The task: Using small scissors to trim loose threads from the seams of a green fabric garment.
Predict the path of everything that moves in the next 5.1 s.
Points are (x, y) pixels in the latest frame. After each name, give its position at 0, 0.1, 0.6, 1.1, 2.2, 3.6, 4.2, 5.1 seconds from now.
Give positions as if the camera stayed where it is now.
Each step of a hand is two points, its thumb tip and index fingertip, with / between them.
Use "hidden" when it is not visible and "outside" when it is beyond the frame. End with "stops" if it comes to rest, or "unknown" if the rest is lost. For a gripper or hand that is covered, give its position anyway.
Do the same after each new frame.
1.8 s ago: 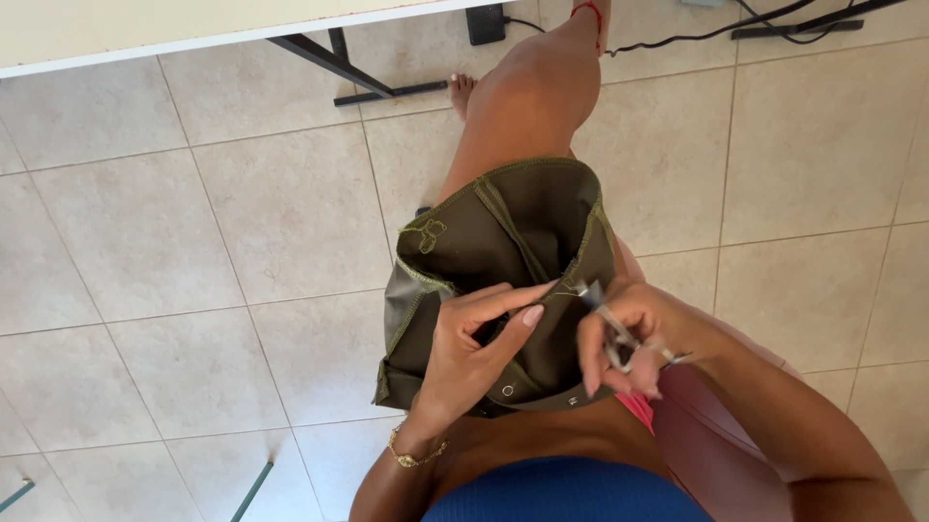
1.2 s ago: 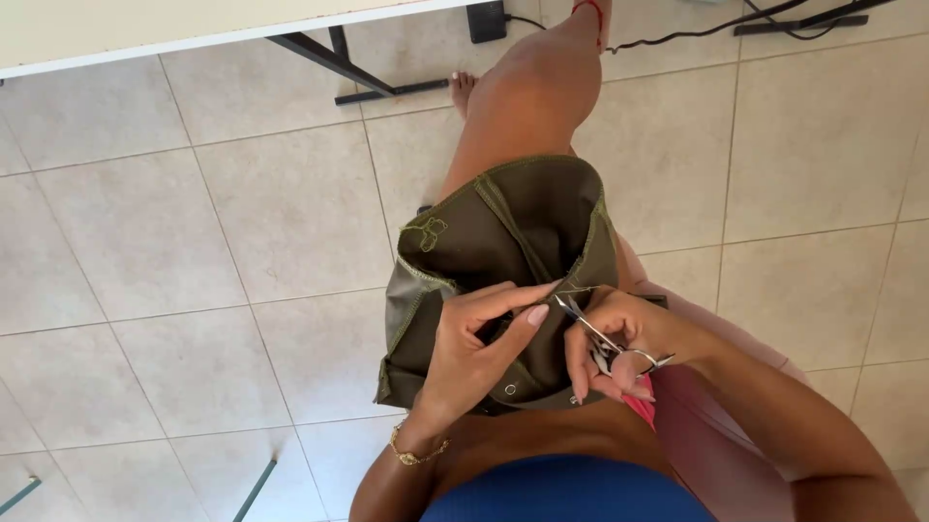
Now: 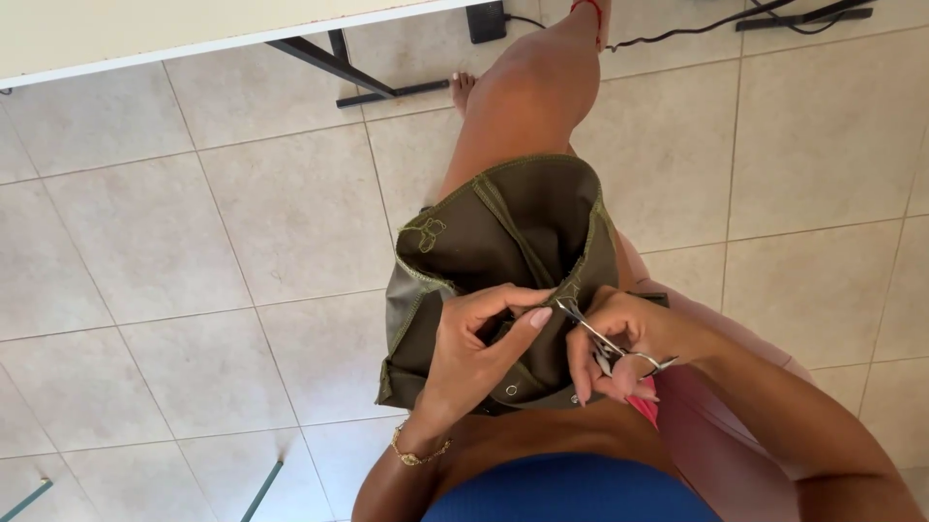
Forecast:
olive green fabric garment: (502, 280) (502, 281) (502, 280) (503, 280) (505, 280) (498, 293) (493, 302) (492, 312)
small metal scissors: (599, 341) (599, 341) (627, 325) (599, 341) (600, 345) (666, 337) (665, 314) (781, 265)
left hand: (551, 313)/(561, 291) (552, 311)/(563, 292) (546, 313)/(556, 299) (556, 320)/(558, 308) (557, 323)/(558, 309) (537, 327)/(549, 306) (535, 336)/(544, 320) (528, 327)/(529, 321)
right hand: (625, 399)/(586, 400) (620, 399)/(585, 401) (657, 390)/(602, 385) (620, 398)/(586, 401) (627, 400)/(595, 405) (598, 292)/(600, 277) (591, 287)/(588, 281) (742, 222)/(707, 237)

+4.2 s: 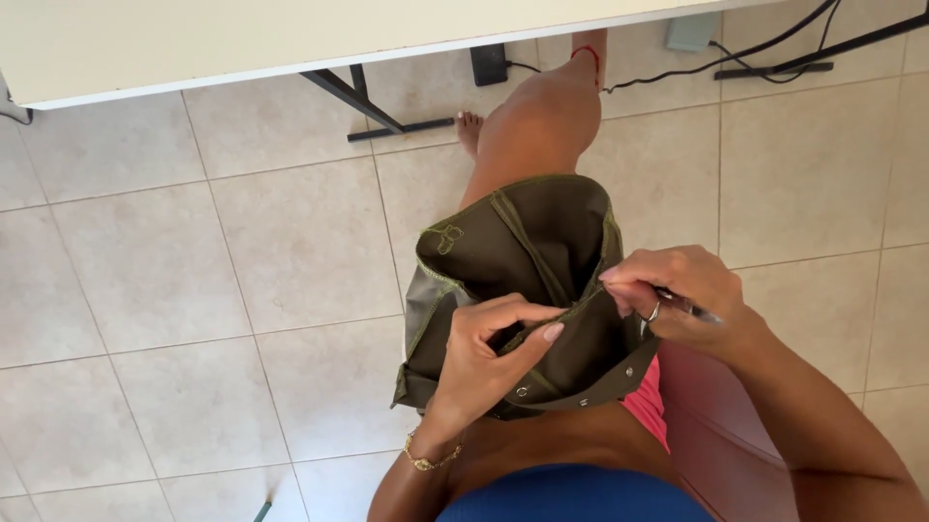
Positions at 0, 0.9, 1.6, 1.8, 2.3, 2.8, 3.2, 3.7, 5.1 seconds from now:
olive green fabric garment: (523, 296) (520, 307) (518, 308) (518, 308) (518, 308) (518, 308) (518, 308) (512, 294) (497, 281)
small metal scissors: (679, 306) (780, 261) (645, 185) (662, 134) (633, 134) (636, 211) (694, 207) (615, 222) (623, 274)
left hand: (562, 327)/(570, 313) (553, 321)/(554, 317) outside outside outside outside (550, 277)/(505, 238) (519, 291)/(535, 272) (520, 273)/(547, 252)
right hand: (610, 284)/(607, 279) (743, 223)/(712, 239) (546, 149)/(549, 133) (555, 105)/(559, 79) (536, 90)/(530, 60) (601, 239)/(568, 141) (652, 217)/(642, 133) (566, 262)/(564, 229) (575, 302)/(575, 244)

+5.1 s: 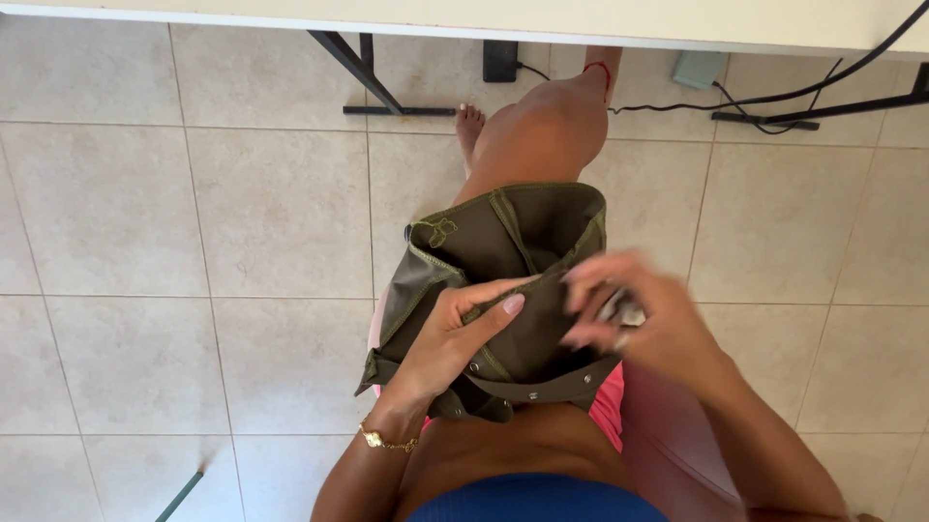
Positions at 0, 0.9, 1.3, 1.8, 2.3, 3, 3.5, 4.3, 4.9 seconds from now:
small metal scissors: (620, 310) (610, 350) (566, 328) (563, 323) (569, 317) (564, 316) (561, 323) (580, 312) (559, 331)
left hand: (520, 296)/(549, 277) (503, 293)/(527, 271) (501, 290)/(528, 270) (504, 290)/(530, 272) (508, 291)/(537, 273) stops
right hand: (567, 330)/(576, 272) (572, 397)/(570, 314) (558, 386)/(543, 343) (559, 367)/(541, 339) (565, 361)/(547, 326) (563, 364)/(541, 336) (563, 363)/(541, 340) (581, 354)/(553, 325) (555, 370)/(538, 350)

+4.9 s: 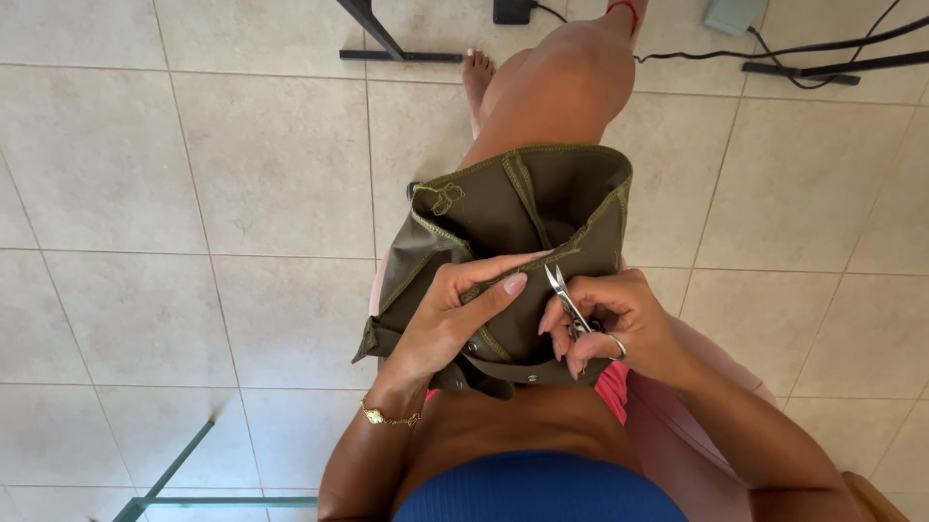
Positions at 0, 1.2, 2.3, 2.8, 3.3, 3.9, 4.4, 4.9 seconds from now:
small metal scissors: (575, 315) (571, 319) (580, 321) (601, 306) (656, 271) (644, 282) (718, 328) (659, 311)
left hand: (524, 276)/(556, 253) (531, 280)/(562, 254) (536, 283)/(551, 268) (538, 286)/(556, 274) (544, 298)/(560, 289) (550, 290)/(573, 268) (544, 292)/(570, 269) (579, 289)/(594, 277)
right hand: (570, 359)/(550, 333) (559, 361)/(546, 337) (576, 371)/(554, 339) (601, 353)/(572, 318) (664, 326)/(619, 279) (600, 258)/(605, 238) (655, 262)/(649, 265) (591, 305)/(592, 291)

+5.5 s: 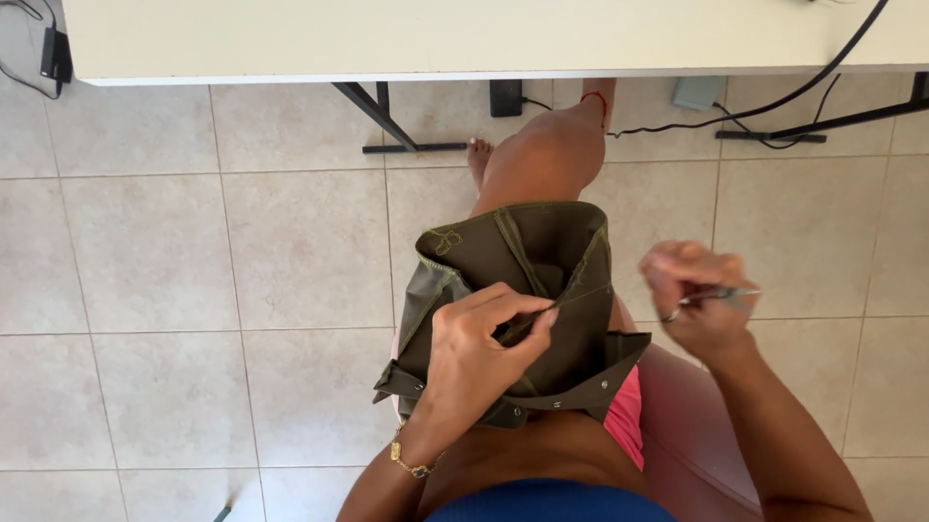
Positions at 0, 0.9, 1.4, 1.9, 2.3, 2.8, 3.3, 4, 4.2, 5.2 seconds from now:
small metal scissors: (707, 296) (805, 138) (737, 85) (692, 274) (687, 279) (625, 310) (640, 316) (622, 328) (615, 356) (609, 335)
left hand: (548, 310)/(554, 302) (646, 237)/(669, 180) outside outside (468, 246)/(481, 264) (550, 318)/(551, 303) (543, 317)/(548, 305) (534, 332)/(538, 319) (534, 331)/(541, 318) (506, 333)/(538, 303)
right hand: (645, 273)/(652, 287) (687, 169)/(680, 164) (641, 113)/(612, 95) (630, 302)/(621, 218) (638, 331)/(660, 197) (557, 293)/(558, 272) (566, 300)/(569, 293) (558, 301)/(557, 300) (553, 318)/(547, 316) (545, 303)/(548, 292)

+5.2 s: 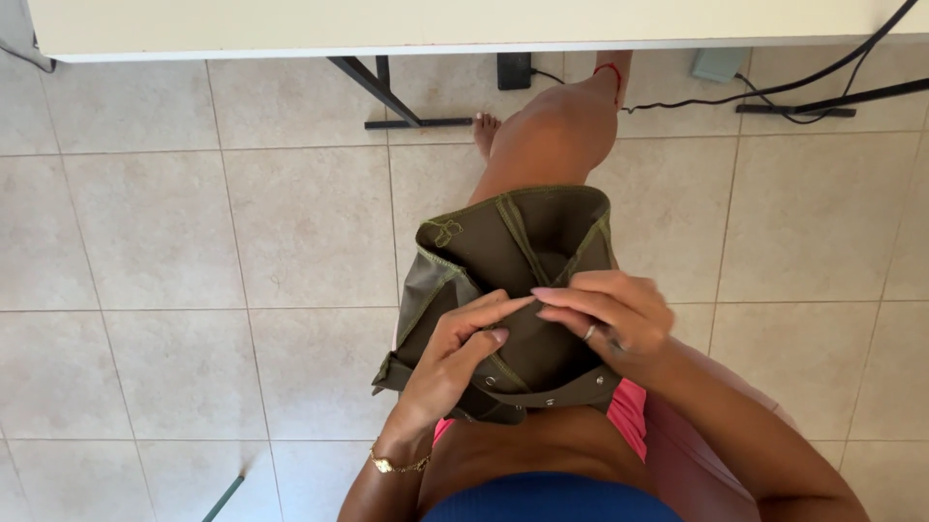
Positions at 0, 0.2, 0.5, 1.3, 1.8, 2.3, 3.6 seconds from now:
small metal scissors: (607, 335) (615, 320) (608, 339) (631, 304) (622, 304) (604, 336) (615, 344)
left hand: (501, 331)/(534, 300) (500, 328)/(535, 294) (494, 335)/(533, 296) (482, 349)/(535, 282) (516, 319)/(546, 288) (522, 327)/(540, 306) (519, 335)/(544, 324)
right hand: (542, 300)/(545, 289) (558, 285)/(560, 282) (548, 293)/(547, 289) (569, 277)/(574, 273) (558, 279)/(564, 276) (538, 298)/(539, 298) (553, 306)/(547, 301)

